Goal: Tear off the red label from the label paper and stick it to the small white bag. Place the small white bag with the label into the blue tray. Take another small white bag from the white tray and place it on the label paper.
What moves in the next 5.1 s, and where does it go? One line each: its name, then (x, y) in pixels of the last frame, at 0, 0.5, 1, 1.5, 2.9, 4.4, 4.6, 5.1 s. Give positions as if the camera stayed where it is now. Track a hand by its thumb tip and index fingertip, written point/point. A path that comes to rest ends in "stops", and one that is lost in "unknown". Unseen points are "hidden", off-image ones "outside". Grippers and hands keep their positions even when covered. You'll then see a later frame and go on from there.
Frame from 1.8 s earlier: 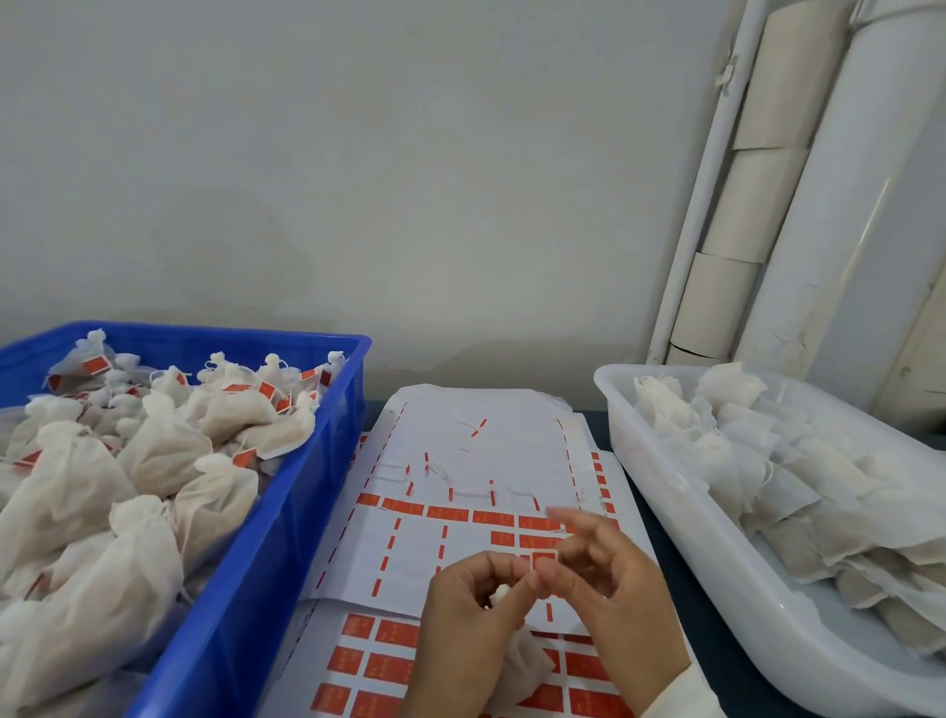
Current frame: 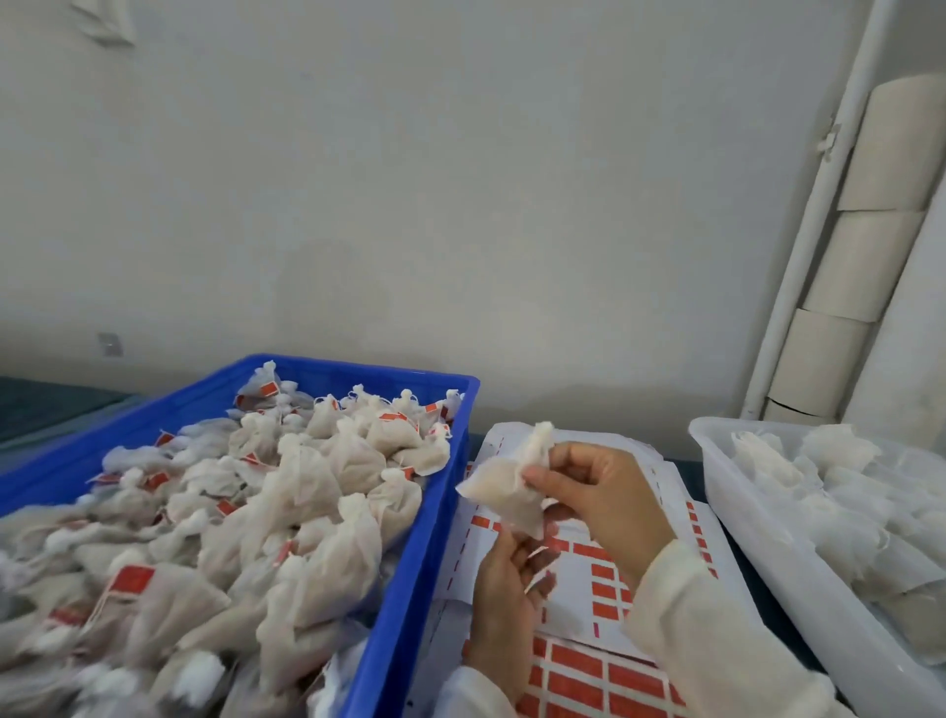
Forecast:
small white drawstring bag: (507, 483) (356, 438) (359, 421) stops
small white drawstring bag: hidden hidden hidden hidden (603, 587) (572, 604) (564, 602) (579, 594)
right hand: (521, 472)/(521, 478) (368, 431)/(372, 425) (579, 431)/(559, 431) (869, 553)/(850, 542) (585, 549)/(588, 551) (636, 581)/(652, 614) (625, 587)/(636, 614) (592, 616)/(585, 606)

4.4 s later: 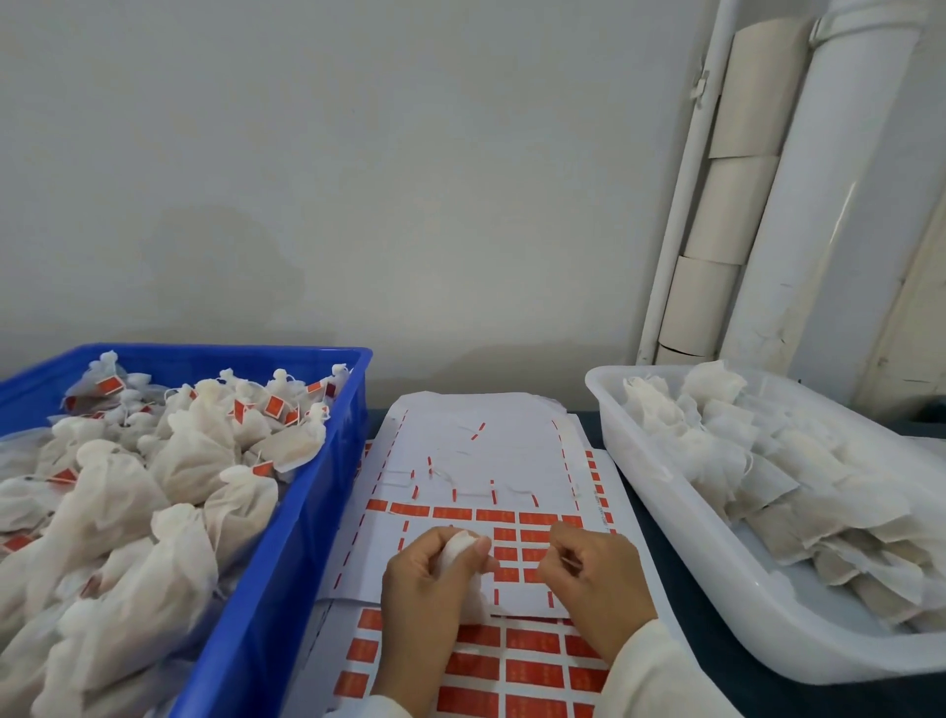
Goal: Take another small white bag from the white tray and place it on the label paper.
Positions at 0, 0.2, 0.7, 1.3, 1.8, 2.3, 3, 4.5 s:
small white drawstring bag: (466, 577) (459, 576) (474, 566) (515, 589) (483, 607) (485, 610) (483, 614) (473, 605)
left hand: (483, 529)/(476, 536) (464, 525)/(465, 542) (475, 519)/(474, 526) (525, 553)/(541, 575) (483, 543)/(502, 557) (488, 540)/(502, 556) (499, 545)/(511, 582) (477, 532)/(490, 562)
right hand: (532, 541)/(547, 572) (522, 548)/(533, 574) (488, 585)/(483, 575) (512, 548)/(508, 553) (501, 560)/(493, 562) (504, 562)/(499, 574) (505, 558)/(502, 568) (515, 547)/(512, 562)

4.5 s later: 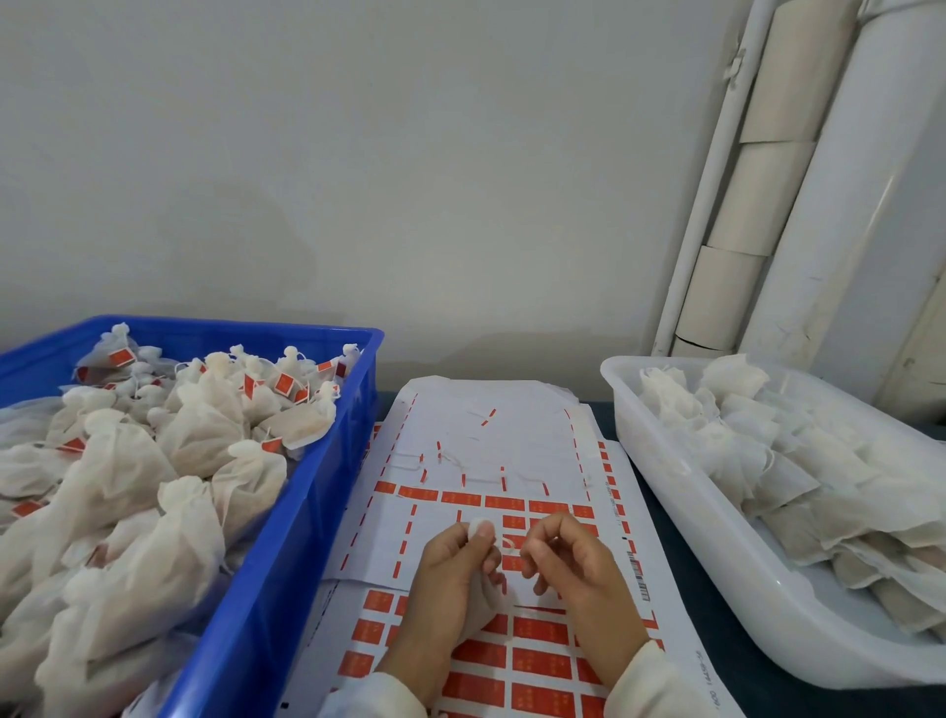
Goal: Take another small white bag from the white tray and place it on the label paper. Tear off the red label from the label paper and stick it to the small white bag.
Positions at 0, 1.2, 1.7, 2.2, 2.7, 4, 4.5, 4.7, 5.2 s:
small white drawstring bag: (482, 592) (495, 586) (483, 581) (495, 604) (497, 602) (551, 550) (577, 560) (582, 566) (555, 540)
red label: hidden hidden hidden hidden hidden (591, 545) (595, 545) (579, 533) (540, 505)
left hand: (488, 519)/(500, 549) (488, 513)/(494, 520) (476, 516)/(487, 529) (505, 528)/(507, 540) (504, 526)/(507, 541) (599, 554)/(585, 522) (612, 536)/(601, 514) (611, 536)/(599, 514) (579, 519)/(571, 520)
right hand: (527, 536)/(524, 551) (530, 542)/(539, 564) (583, 523)/(581, 520) (504, 564)/(516, 585) (524, 539)/(533, 559) (591, 575)/(586, 527) (606, 549)/(595, 533) (607, 546)/(597, 534) (607, 545)/(603, 540)

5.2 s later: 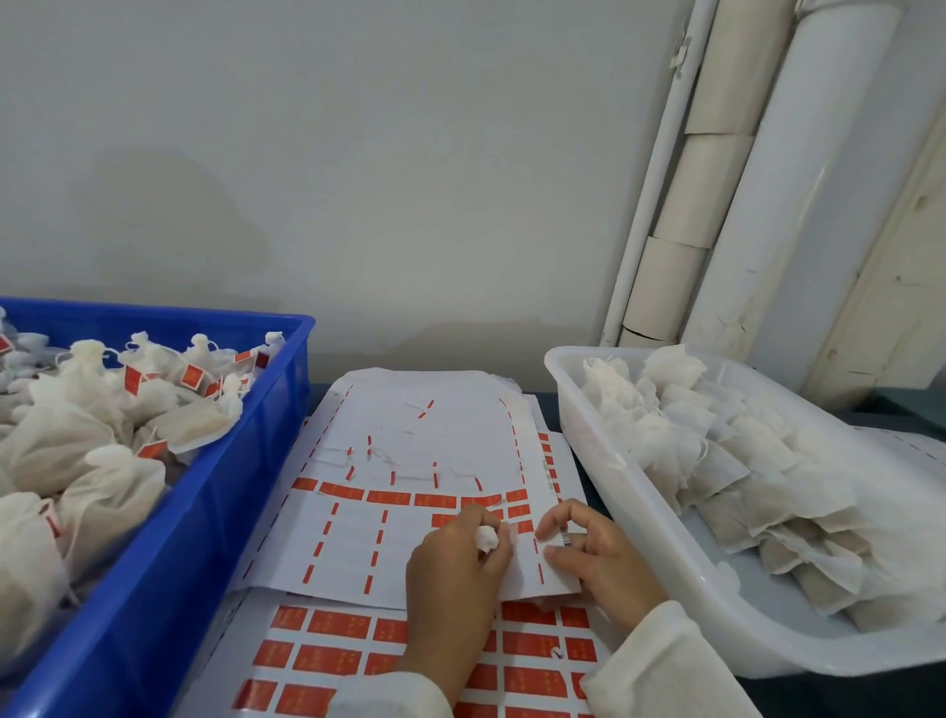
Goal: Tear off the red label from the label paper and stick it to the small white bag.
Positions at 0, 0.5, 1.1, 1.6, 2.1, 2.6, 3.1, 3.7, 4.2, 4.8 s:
small white drawstring bag: (486, 540) (427, 553) (415, 559) (419, 596) (413, 590) (422, 602) (426, 634) (429, 640) (432, 642) (437, 643)
red label: (473, 503) (447, 509) (447, 511) (447, 513) (468, 511) (490, 495) (489, 499) (453, 543) (462, 542) (465, 539)
left hand: (512, 517)/(504, 519) (427, 488)/(424, 497) (471, 534)/(451, 540) (420, 513)/(424, 523) (436, 521)/(431, 518) (458, 539)/(462, 552) (442, 530)/(448, 537) (451, 534)/(466, 542) (455, 537)/(472, 549) (462, 544)/(477, 553)
right hand: (541, 543)/(537, 538) (544, 533)/(549, 520) (449, 560)/(460, 556) (412, 555)/(432, 540) (456, 543)/(450, 556) (491, 504)/(483, 523) (497, 509)/(503, 512) (457, 535)/(466, 511) (463, 532)/(465, 518) (473, 527)/(475, 527)

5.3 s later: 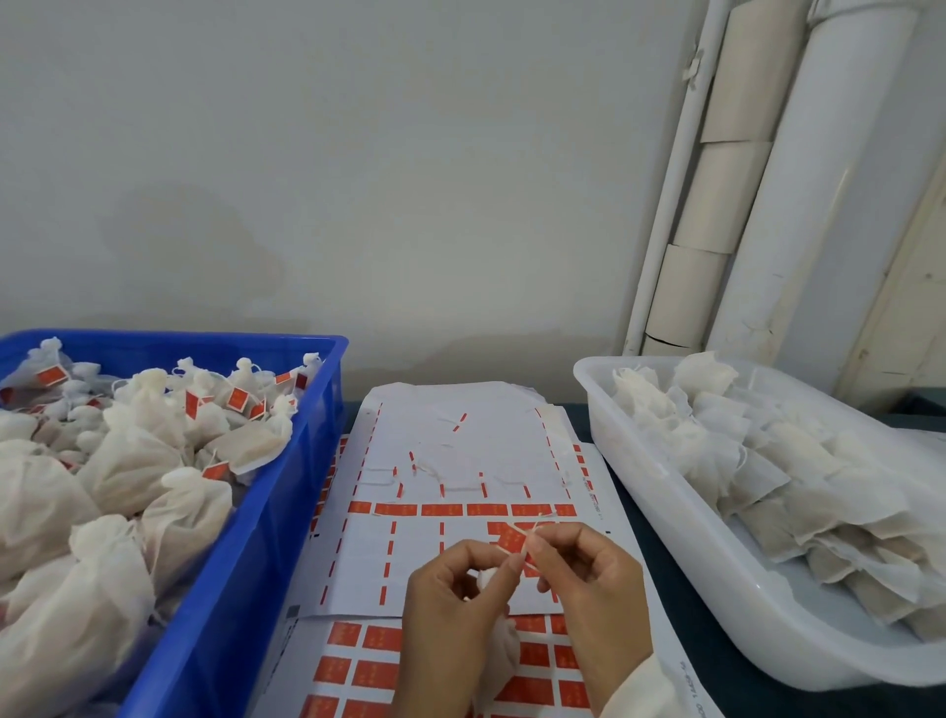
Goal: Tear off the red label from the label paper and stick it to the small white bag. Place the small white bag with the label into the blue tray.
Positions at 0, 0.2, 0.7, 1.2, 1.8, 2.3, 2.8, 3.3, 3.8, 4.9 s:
small white drawstring bag: (500, 651) (500, 649) (493, 667) (493, 666) (494, 672) (495, 670) (495, 673) (503, 673) (495, 661) (457, 572)
red label: (513, 542) (512, 543) (525, 573) (512, 554) (528, 560) (527, 560) (521, 548) (519, 563) (517, 556) hidden
left hand: (521, 549)/(521, 563) (506, 536)/(519, 552) (513, 551)/(538, 576) (498, 541)/(497, 549) (517, 549)/(524, 562) (508, 548)/(531, 574) (522, 557)/(520, 563) (527, 562)/(523, 579) (509, 547)/(510, 560) (450, 581)/(420, 552)
right hand: (525, 534)/(528, 539) (521, 534)/(526, 535) (518, 551)/(508, 549) (523, 561)/(514, 514) (525, 546)/(531, 559) (524, 549)/(533, 560) (518, 548)/(534, 532) (520, 547)/(521, 568) (497, 561)/(497, 546) (453, 571)/(452, 593)

